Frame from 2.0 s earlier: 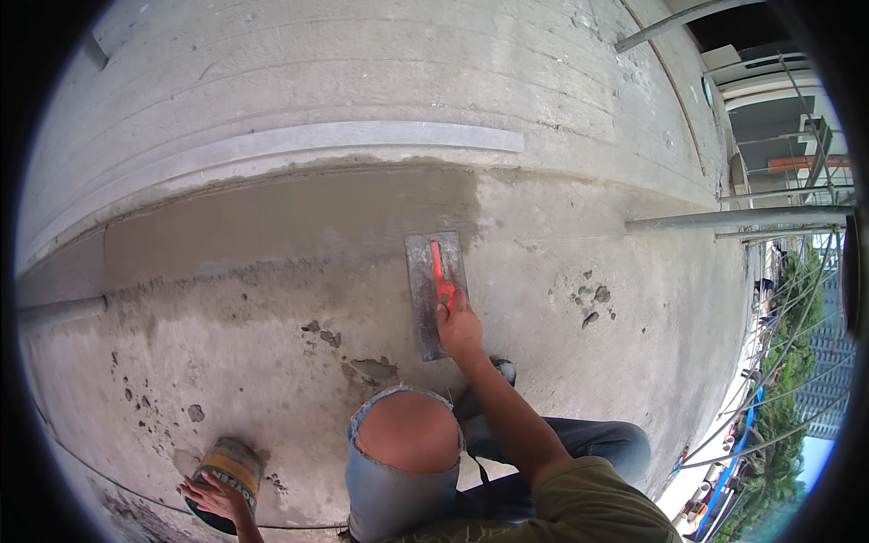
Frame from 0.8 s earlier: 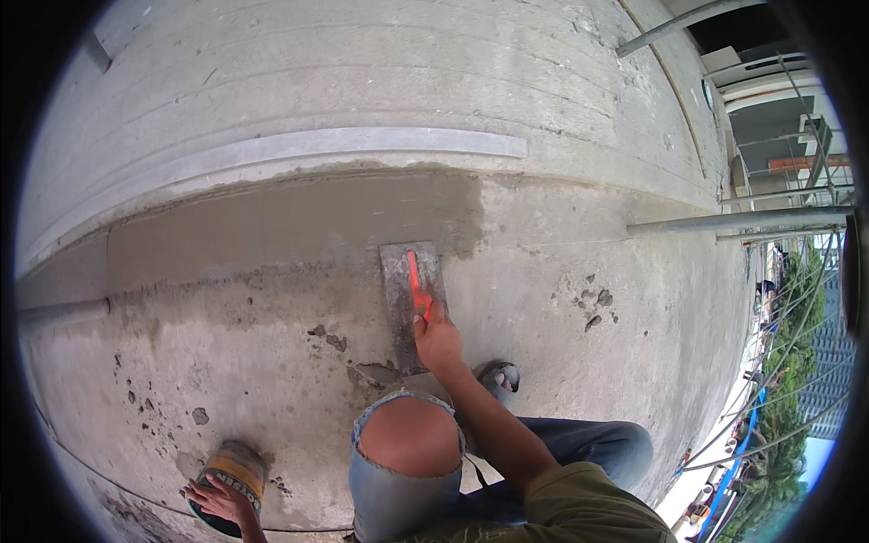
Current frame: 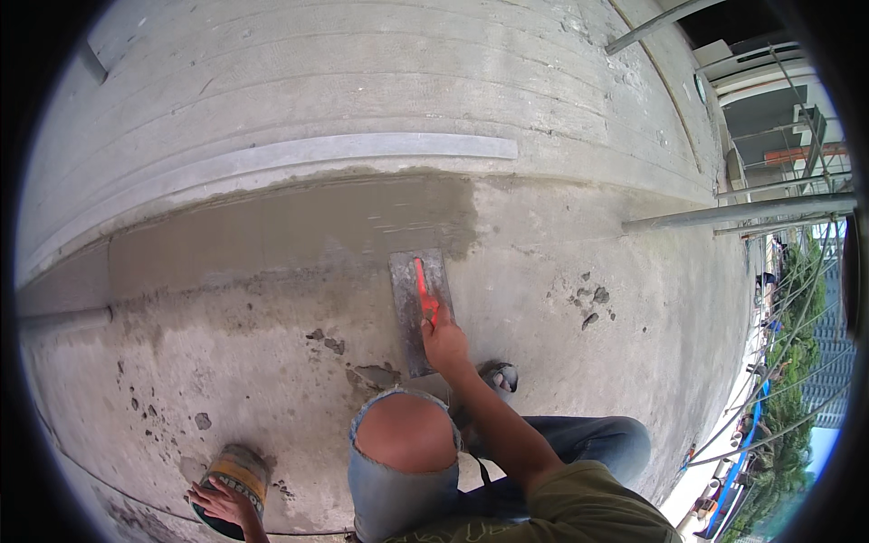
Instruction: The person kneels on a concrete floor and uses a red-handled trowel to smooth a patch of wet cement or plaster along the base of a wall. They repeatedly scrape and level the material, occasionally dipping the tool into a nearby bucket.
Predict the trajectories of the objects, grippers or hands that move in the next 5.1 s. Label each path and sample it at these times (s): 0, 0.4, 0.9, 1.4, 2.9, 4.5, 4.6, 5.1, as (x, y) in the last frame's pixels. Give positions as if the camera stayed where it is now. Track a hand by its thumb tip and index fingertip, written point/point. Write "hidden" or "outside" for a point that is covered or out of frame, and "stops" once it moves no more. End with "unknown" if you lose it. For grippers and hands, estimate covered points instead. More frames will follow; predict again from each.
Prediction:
red-handled steel trowel: (424, 310) (424, 305) (423, 322) (400, 242) (413, 330) (435, 258) (433, 253) (432, 244)
right hand: (425, 322)/(441, 307) (426, 314)/(442, 300) (426, 329)/(440, 317) (401, 246)/(419, 232) (419, 341)/(436, 327) (441, 256)/(454, 252) (440, 249)/(453, 246) (439, 240)/(453, 231)

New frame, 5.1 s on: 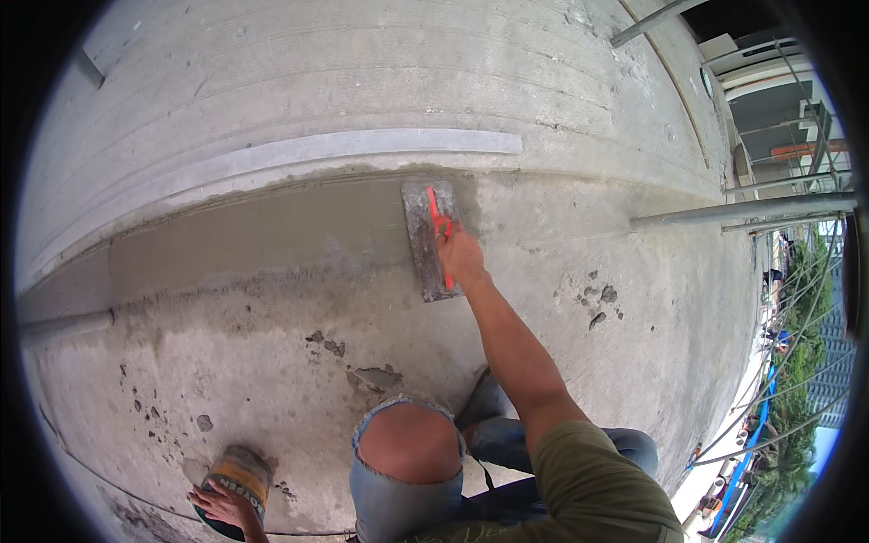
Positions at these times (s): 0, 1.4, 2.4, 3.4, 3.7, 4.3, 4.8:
red-handled steel trowel: (433, 240) (389, 246) (387, 239) (415, 255) (413, 238) (421, 267) (430, 278)
right hand: (440, 236)/(455, 226) (391, 251)/(407, 232) (387, 241)/(403, 227) (420, 260)/(430, 247) (415, 237)/(428, 224) (427, 274)/(443, 248) (438, 288)/(451, 270)

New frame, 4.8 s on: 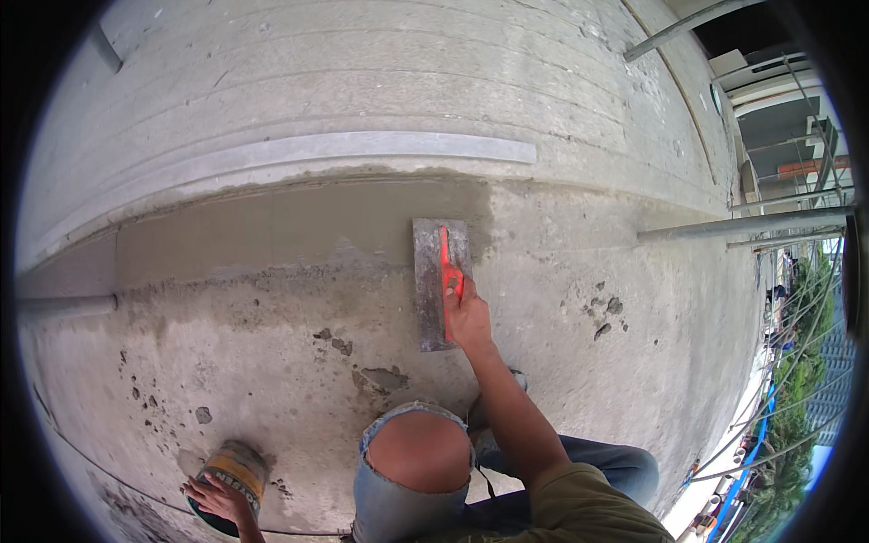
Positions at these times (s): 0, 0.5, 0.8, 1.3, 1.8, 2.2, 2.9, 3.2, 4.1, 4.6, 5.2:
red-handled steel trowel: (444, 282) (432, 242) (429, 241) (432, 258) (448, 324) (461, 245) (470, 249) (487, 283) (470, 263) (401, 291) (392, 304)
right hand: (451, 293)/(464, 275) (438, 239)/(446, 236) (435, 237)/(445, 233) (436, 260)/(449, 241) (457, 337)/(467, 320) (470, 239)/(477, 233) (480, 246)/(485, 245) (500, 278)/(505, 276) (508, 282)/(511, 265) (419, 318)/(433, 299) (392, 319)/(410, 310)

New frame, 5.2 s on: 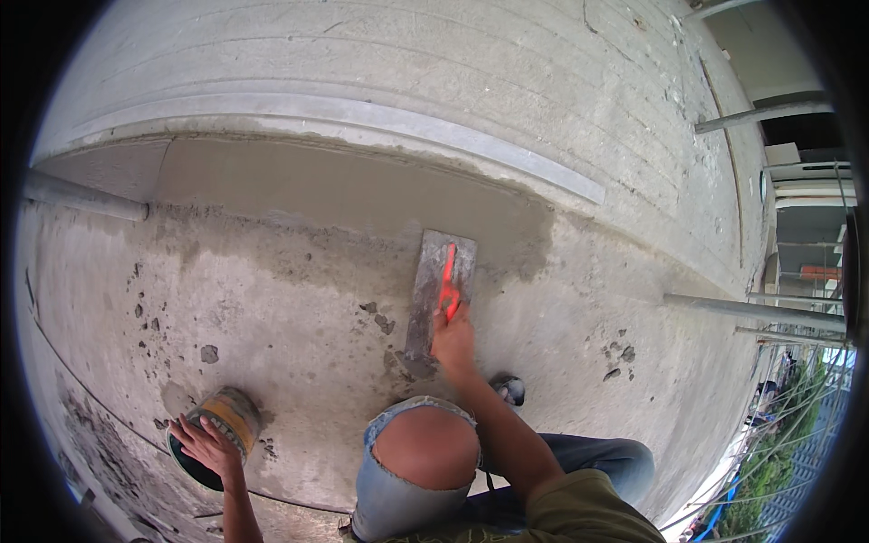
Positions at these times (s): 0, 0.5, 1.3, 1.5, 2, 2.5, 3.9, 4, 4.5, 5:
red-handled steel trowel: (441, 296) (439, 305) (418, 303) (416, 310) (414, 295) (391, 277) (424, 250) (433, 244) (429, 248) (430, 197)
right hand: (438, 310)/(456, 306) (437, 324)/(455, 320) (413, 316)/(428, 313) (415, 325)/(429, 324) (411, 307)/(427, 304) (385, 291)/(403, 290) (419, 261)/(437, 261) (426, 251)/(443, 252) (456, 255)/(461, 238) (455, 202)/(462, 188)

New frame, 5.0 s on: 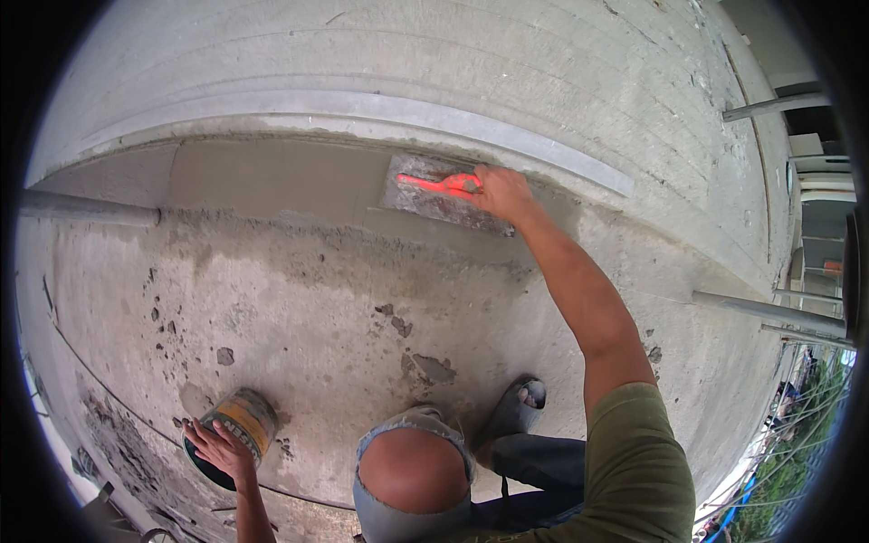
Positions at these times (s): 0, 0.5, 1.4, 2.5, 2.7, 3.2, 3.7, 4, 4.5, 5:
red-handled steel trowel: (451, 191) (444, 191) (435, 233) (441, 284) (407, 261) (378, 181) (379, 178) (375, 186) (350, 317) (350, 348)
right hand: (477, 196)/(484, 181) (466, 193)/(475, 177) (461, 241)/(466, 224) (477, 295)/(480, 277) (437, 269)/(439, 248) (400, 179)/(407, 162) (397, 175)/(405, 158) (395, 186)/(403, 168) (377, 322)/(380, 300) (376, 348)/(381, 325)

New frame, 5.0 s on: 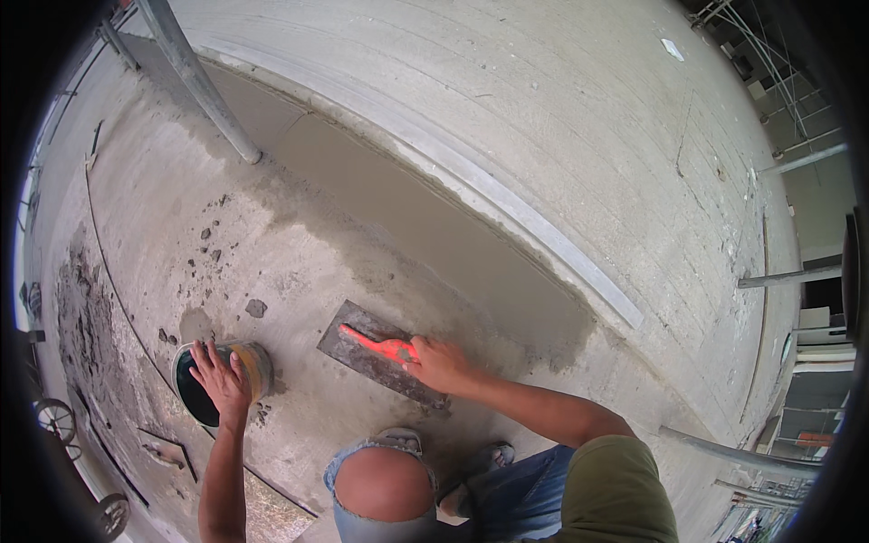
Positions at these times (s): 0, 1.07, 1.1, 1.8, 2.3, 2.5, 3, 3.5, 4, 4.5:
red-handled steel trowel: (386, 356) (325, 398) (325, 400) (236, 400) (53, 355) (51, 305) (76, 347) (119, 426) (148, 459) (152, 490)
small paint bucket with yellow label: (224, 380) (230, 365) (232, 364) (168, 319) (150, 322) (161, 329) stops
left hand: (232, 355)/(207, 342) (202, 378)/(196, 378) (203, 376)/(200, 378) (145, 327)/(145, 325) (139, 331)/(141, 337) (147, 331)/(157, 348) (86, 400)/(95, 385) (128, 432)/(131, 426) (149, 469)/(150, 466) (154, 510)/(149, 487)
right hand: (408, 365)/(419, 350) (341, 416)/(359, 396) (339, 418)/(358, 398) (264, 433)/(283, 404) (81, 389)/(83, 356) (68, 348)/(70, 307) (89, 391)/(83, 363) (142, 450)/(124, 431) (162, 315)/(159, 310) (191, 319)/(192, 307)

